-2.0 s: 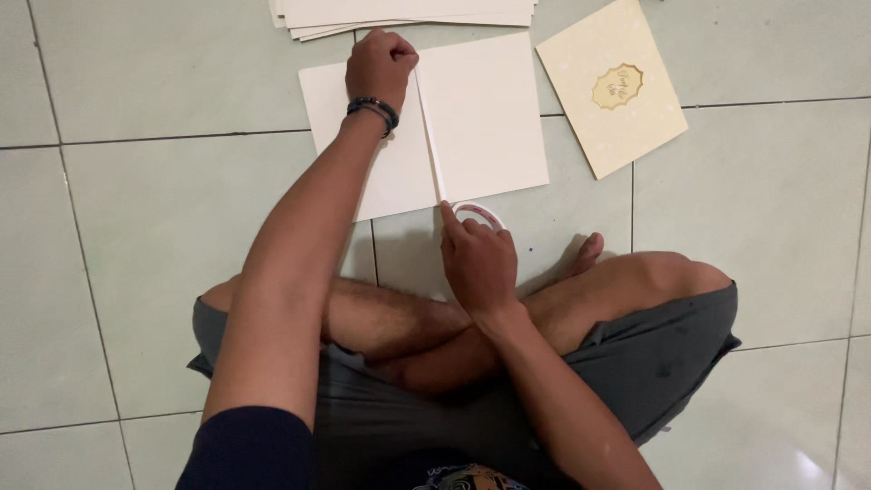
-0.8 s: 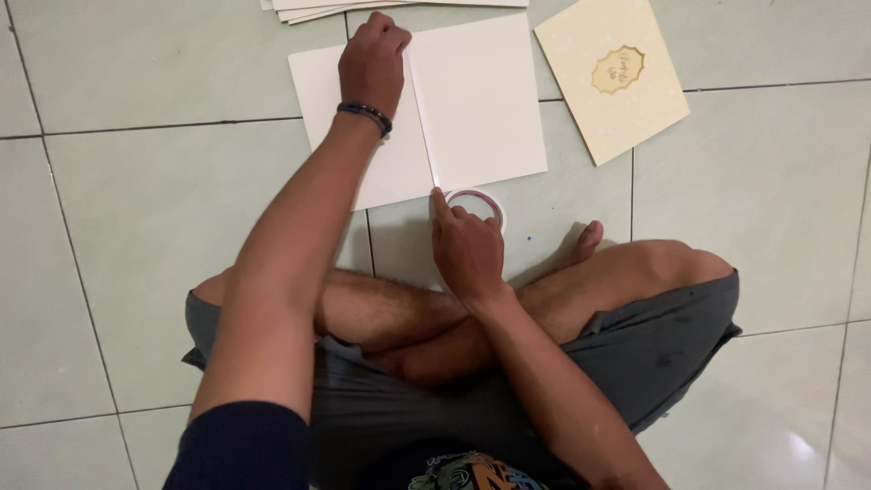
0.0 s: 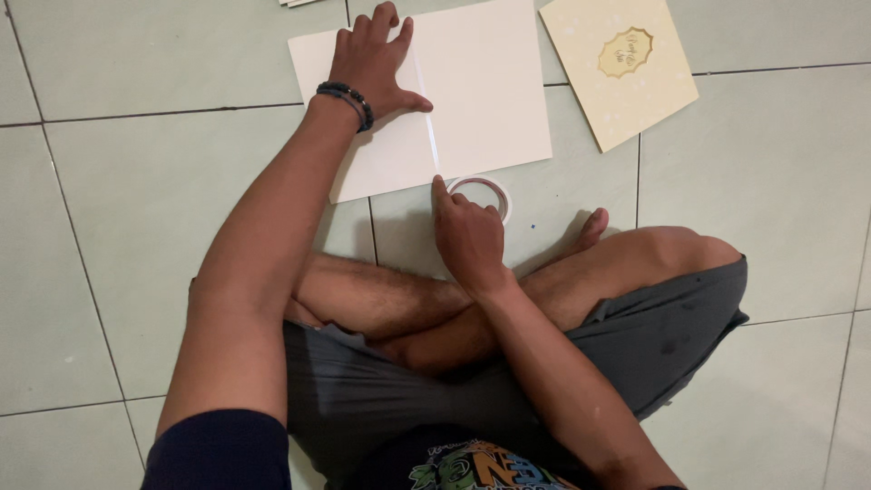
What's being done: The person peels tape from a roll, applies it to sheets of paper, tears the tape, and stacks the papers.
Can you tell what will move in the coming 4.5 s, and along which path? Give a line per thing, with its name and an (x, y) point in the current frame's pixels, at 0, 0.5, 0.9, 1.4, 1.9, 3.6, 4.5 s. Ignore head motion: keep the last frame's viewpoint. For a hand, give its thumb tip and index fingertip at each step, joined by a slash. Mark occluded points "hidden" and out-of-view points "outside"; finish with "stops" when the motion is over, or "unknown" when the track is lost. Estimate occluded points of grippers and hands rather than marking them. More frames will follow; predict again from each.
white tape roll: (479, 201) (477, 205) (477, 214) (473, 218) (473, 217) (445, 222) (461, 162)
cream paper sheet: (426, 97) (426, 97) (426, 97) (426, 97) (426, 97) hidden outside
left hand: (431, 110)/(407, 25) (436, 148)/(422, 90) (439, 179)/(422, 87) stops
right hand: (456, 213)/(442, 180) (460, 223)/(439, 184) (456, 231)/(444, 224) (457, 229)/(440, 214) (447, 223)/(437, 212) (416, 245)/(399, 232) (452, 185)/(457, 159)

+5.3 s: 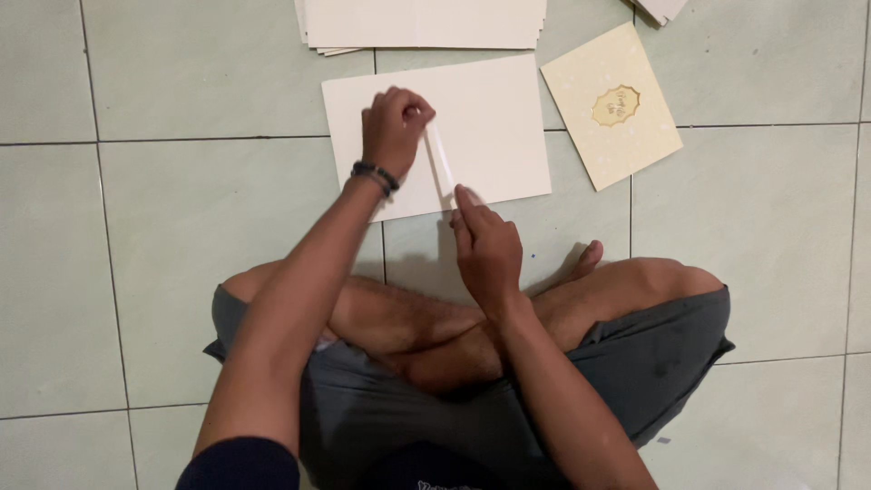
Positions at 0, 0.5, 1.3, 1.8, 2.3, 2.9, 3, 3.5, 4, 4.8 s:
white tape roll: (465, 211) (485, 228) (484, 232) (483, 233) (483, 234) (483, 235) (483, 237) (479, 235) (479, 242) (467, 260)
left hand: (433, 113)/(426, 116) (419, 71)/(422, 78) (422, 71)/(425, 78) (425, 74)/(424, 68) (442, 126)/(427, 78) (442, 163)/(434, 128) (448, 187)/(434, 124) (443, 192)/(431, 133) (445, 206)/(431, 133) (446, 223)/(433, 148)
right hand: (459, 214)/(457, 190) (463, 236)/(455, 211) (466, 245)/(455, 214) (464, 246)/(453, 214) (462, 247)/(453, 214) (459, 244)/(452, 215) (461, 248)/(452, 216) (459, 253)/(446, 237) (458, 253)/(449, 234) (442, 271)/(434, 269)

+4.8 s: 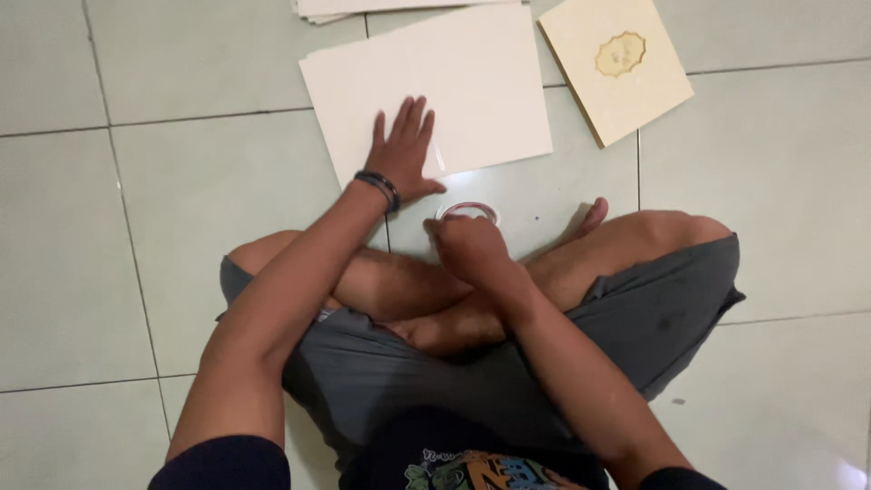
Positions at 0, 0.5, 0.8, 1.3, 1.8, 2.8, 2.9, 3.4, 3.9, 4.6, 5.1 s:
white tape roll: (468, 222) (456, 213) (454, 213) (451, 211) (448, 170) (457, 161) (463, 171) (488, 192) (482, 196) stops
cream paper sheet: (430, 97) (431, 66) (426, 10) outside outside stops
left hand: (446, 186)/(430, 111) (410, 72)/(411, 67) unknown
right hand: (443, 234)/(436, 233) (429, 237)/(419, 230) (432, 236)/(418, 227) (429, 235)/(409, 221) (451, 187)/(455, 146) (460, 170)/(458, 145) (461, 175)/(457, 154) (467, 199)/(454, 174) (461, 204)/(450, 180) (464, 210)/(450, 180) (462, 211)/(449, 182)

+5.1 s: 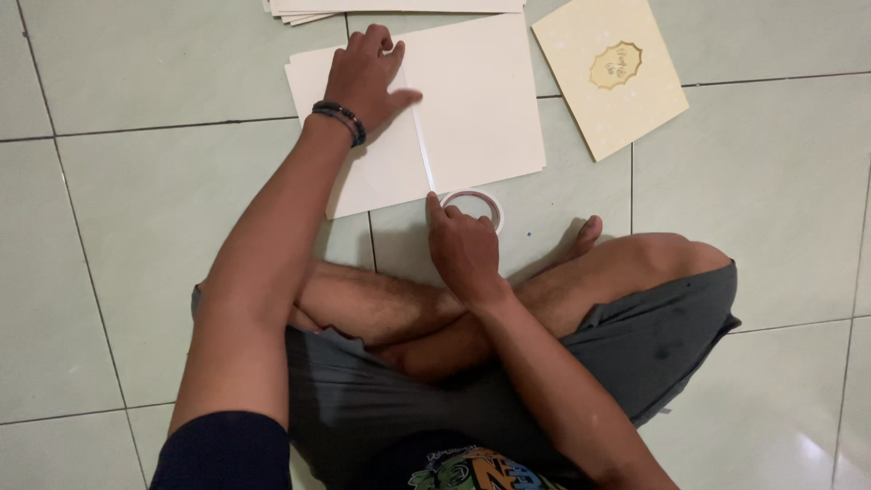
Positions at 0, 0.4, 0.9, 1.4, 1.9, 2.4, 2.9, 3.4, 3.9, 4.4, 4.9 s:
white tape roll: (471, 215) (471, 214) (471, 217) (469, 212) (472, 214) (468, 219) (453, 227) (444, 225) (441, 227) (441, 219) (442, 171)
cream paper sheet: (419, 116) (419, 116) (419, 116) (419, 116) (419, 116) (419, 116) (419, 116) (416, 134) (404, 57) outside outside
left hand: (418, 96)/(398, 53) (423, 122)/(398, 51) (422, 135)/(415, 107) (433, 170)/(419, 108) (436, 185)/(420, 113) (436, 185)/(419, 112) (435, 193)/(417, 126) (401, 141)/(406, 138) unknown
right hand: (450, 227)/(436, 195) (452, 228)/(437, 195) (447, 222)/(436, 196) (438, 232)/(429, 201) (442, 233)/(433, 215) (441, 230)/(430, 208) (425, 248)/(411, 233) (418, 254)/(408, 246) (415, 253)/(410, 251) (411, 240)/(396, 209) (440, 195)/(441, 159)

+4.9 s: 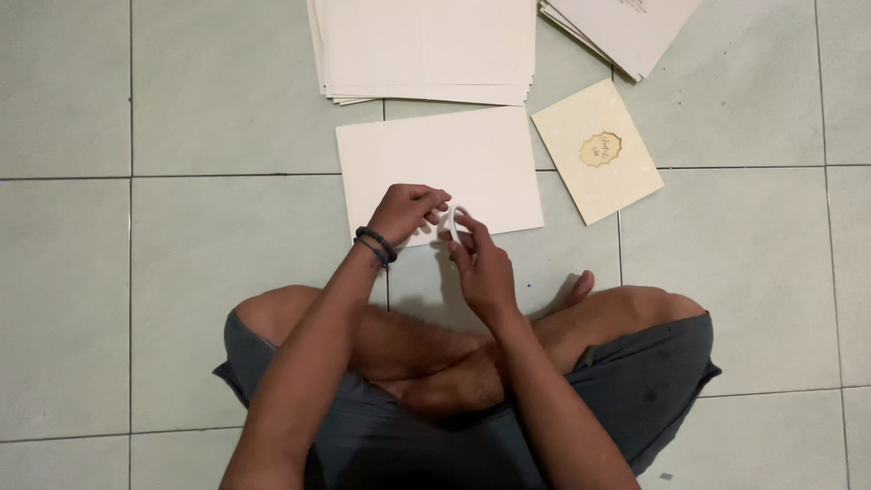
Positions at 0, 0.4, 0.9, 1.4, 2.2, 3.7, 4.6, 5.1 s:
white tape roll: (457, 226) (461, 223) (480, 242) (481, 259) (481, 259) (482, 261) (480, 269) (444, 286)
left hand: (445, 195)/(450, 202) (449, 206)/(451, 197) (428, 150)/(429, 151) (423, 123)/(431, 129) (425, 122)/(429, 119) (445, 182)/(436, 170) (454, 241)/(439, 168) (455, 242)/(440, 169)
right hand: (455, 245)/(457, 216) (456, 238)/(458, 213) (457, 245)/(456, 223) (465, 266)/(454, 241) (464, 268)/(454, 241) (460, 268)/(453, 243) (451, 281)/(446, 271) (413, 305)/(408, 290)

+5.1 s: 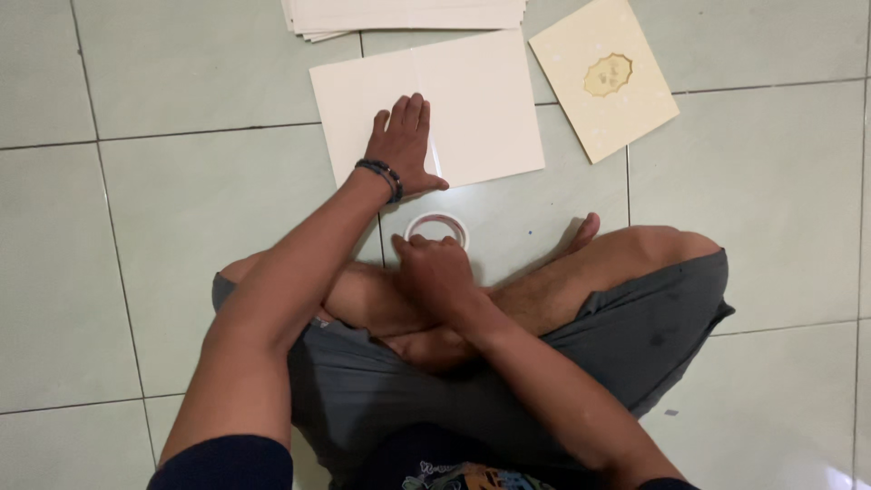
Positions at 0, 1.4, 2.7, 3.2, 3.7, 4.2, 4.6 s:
white tape roll: (437, 235) (440, 226) (450, 162) (457, 179) (476, 206) stops
left hand: (446, 187)/(425, 106) outside (434, 144)/(437, 136) (429, 121)/(428, 114) (395, 50)/(413, 52) (412, 49)/(416, 51) (410, 53)/(415, 54)
right hand: (406, 257)/(400, 241) (414, 251)/(406, 247) (447, 184)/(446, 155) (449, 185)/(447, 160) (455, 215)/(443, 188) (461, 221)/(449, 190) (461, 221)/(448, 193)

